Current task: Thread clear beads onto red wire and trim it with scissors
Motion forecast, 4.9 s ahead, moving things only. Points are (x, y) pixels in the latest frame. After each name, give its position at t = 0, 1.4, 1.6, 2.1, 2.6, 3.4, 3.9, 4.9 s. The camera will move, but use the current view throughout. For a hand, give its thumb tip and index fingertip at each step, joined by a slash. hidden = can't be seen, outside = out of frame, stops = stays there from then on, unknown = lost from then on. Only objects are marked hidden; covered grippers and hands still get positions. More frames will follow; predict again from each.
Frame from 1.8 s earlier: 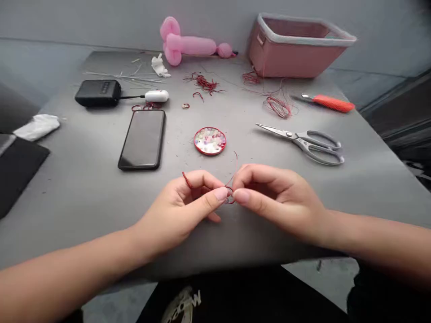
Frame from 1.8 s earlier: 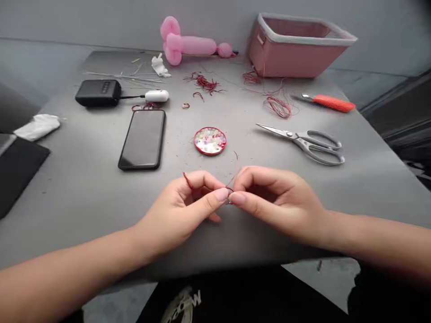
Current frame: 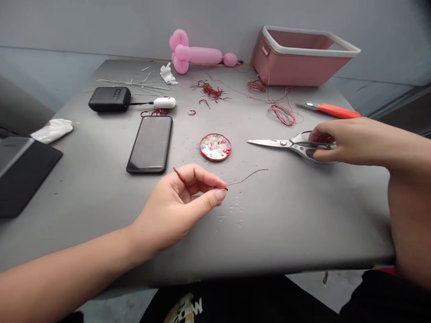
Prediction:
red wire ring with bead: (222, 188) (223, 195) (225, 196) (226, 202) (223, 199) (215, 189) (216, 192) (213, 186)
short red wire offcut: (249, 175) (254, 180) (256, 178) (261, 187) (257, 190) (234, 169) (236, 131) (236, 131)
left hand: (229, 190)/(219, 189) (234, 195)/(213, 206) (230, 198)/(212, 210) (239, 213)/(216, 218) (232, 211)/(218, 210) (223, 190)/(210, 190) (227, 203)/(208, 199) (220, 195)/(207, 197)

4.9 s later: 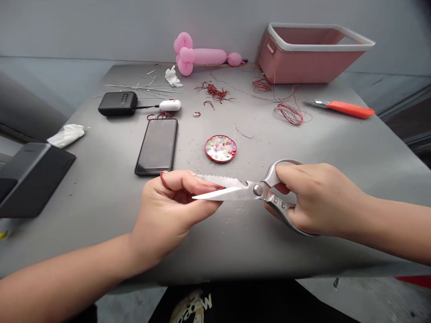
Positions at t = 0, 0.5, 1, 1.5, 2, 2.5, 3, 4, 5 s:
silver scissors: (261, 190) (259, 185) (261, 181) (265, 189) (275, 190) (296, 168) (299, 160) (316, 158) (316, 158)
red wire ring with bead: (220, 189) (220, 188) (222, 189) (226, 199) (227, 194) (227, 188) (223, 191) (237, 196) (234, 198)
left hand: (226, 198)/(213, 200) (226, 200)/(213, 201) (227, 198)/(212, 201) (229, 211)/(214, 211) (235, 204)/(221, 212) (234, 193)/(225, 179) (226, 181)/(222, 187) (237, 197)/(240, 199) (238, 199)/(234, 203)
right hand: (275, 192)/(290, 196) (287, 189)/(286, 188) (274, 177)/(290, 180) (278, 179)/(295, 187) (273, 170)/(316, 181) (303, 163)/(321, 165) (339, 164)/(334, 158) (244, 194)/(241, 201) (267, 189)/(262, 194)

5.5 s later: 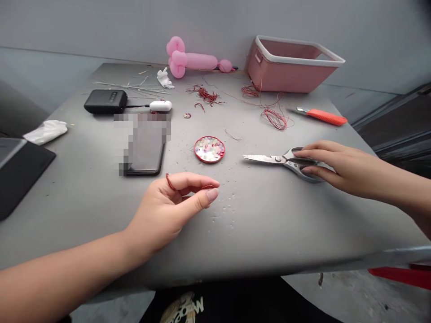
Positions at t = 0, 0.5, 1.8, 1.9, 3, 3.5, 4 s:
silver scissors: (287, 161) (289, 164) (247, 195) (247, 196) (255, 186) (279, 172) (300, 158)
red wire ring with bead: (211, 187) (205, 183) (207, 196) (207, 196) hidden (209, 189) (215, 199)
left hand: (219, 193)/(217, 188) (213, 190)/(215, 184) (210, 207)/(208, 203) (211, 207)/(208, 204) (212, 198)/(205, 201) (214, 194)/(210, 195) (225, 203)/(214, 175)
right hand: (303, 168)/(292, 159) (282, 196)/(284, 173) (236, 204)/(261, 195) (237, 204)/(261, 196) (247, 188)/(269, 191) unknown

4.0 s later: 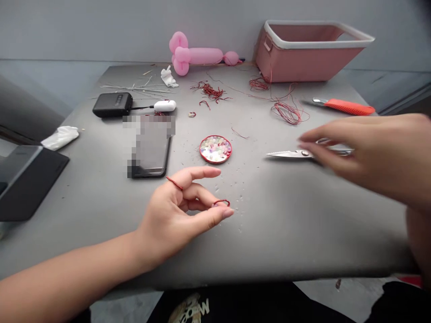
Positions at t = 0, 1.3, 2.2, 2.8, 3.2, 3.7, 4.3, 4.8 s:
red wire ring with bead: (222, 204) (231, 196) (225, 196) (231, 211) (226, 238) (218, 241) (220, 225) (173, 187)
left hand: (232, 209)/(219, 178) (237, 203)/(220, 181) (234, 206)/(220, 191) (197, 235)/(229, 214) outside (225, 298)/(233, 296) (223, 289)/(239, 281) (218, 261)/(246, 206)

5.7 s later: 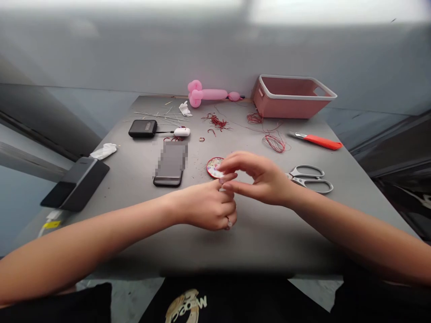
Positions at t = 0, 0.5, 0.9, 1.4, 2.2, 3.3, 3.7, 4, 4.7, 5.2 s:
red wire ring with bead: (222, 182) (233, 204) (255, 185) (229, 182) (229, 187) (201, 153) (195, 142) stops
short red wire offcut: (238, 158) (238, 158) (238, 158) (238, 158) (238, 158) (238, 158) (238, 158) (238, 158) (238, 158) (232, 145)
left hand: (229, 211)/(229, 214) (235, 248)/(228, 248) (236, 235)/(237, 239) (234, 188)/(226, 183) (236, 187)/(230, 193) (201, 154)/(198, 156) (195, 141)/(194, 144) (188, 123)/(190, 126) (178, 113)/(178, 113) (172, 126)/(171, 119)
right hand: (225, 185)/(220, 178) (233, 208)/(230, 205) (248, 196)/(246, 189) (229, 184)/(233, 182) (230, 189)/(233, 193) (229, 188)/(225, 184) (236, 191)/(232, 190) (237, 191)/(232, 190) (241, 171)/(240, 171) (228, 145)/(227, 139)

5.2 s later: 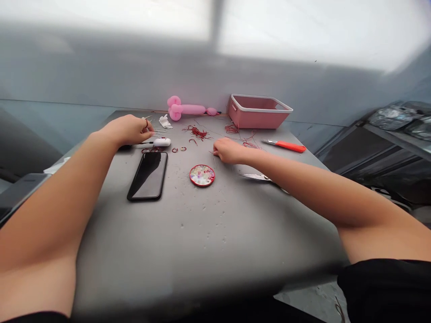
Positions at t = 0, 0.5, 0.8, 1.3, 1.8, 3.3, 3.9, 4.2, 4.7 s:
coiled bundle of red wire: (251, 144) (251, 144) (251, 144) (251, 144) (247, 148) (224, 223) (216, 209) (221, 213) (217, 217)
left hand: (152, 137)/(150, 131) (143, 122)/(143, 119) (143, 124)/(144, 124) (151, 115)/(149, 103) (229, 270)/(230, 284) (233, 222)/(222, 217) (205, 189)/(198, 201) (209, 191)/(201, 200) (214, 197)/(209, 207)
right hand: (211, 154)/(209, 149) (197, 129)/(200, 129) (214, 111)/(214, 112) (225, 112)/(223, 114) (246, 152)/(254, 158) (228, 220)/(225, 219) (250, 204)/(242, 209) (241, 223)/(248, 219) (244, 217)/(250, 212)

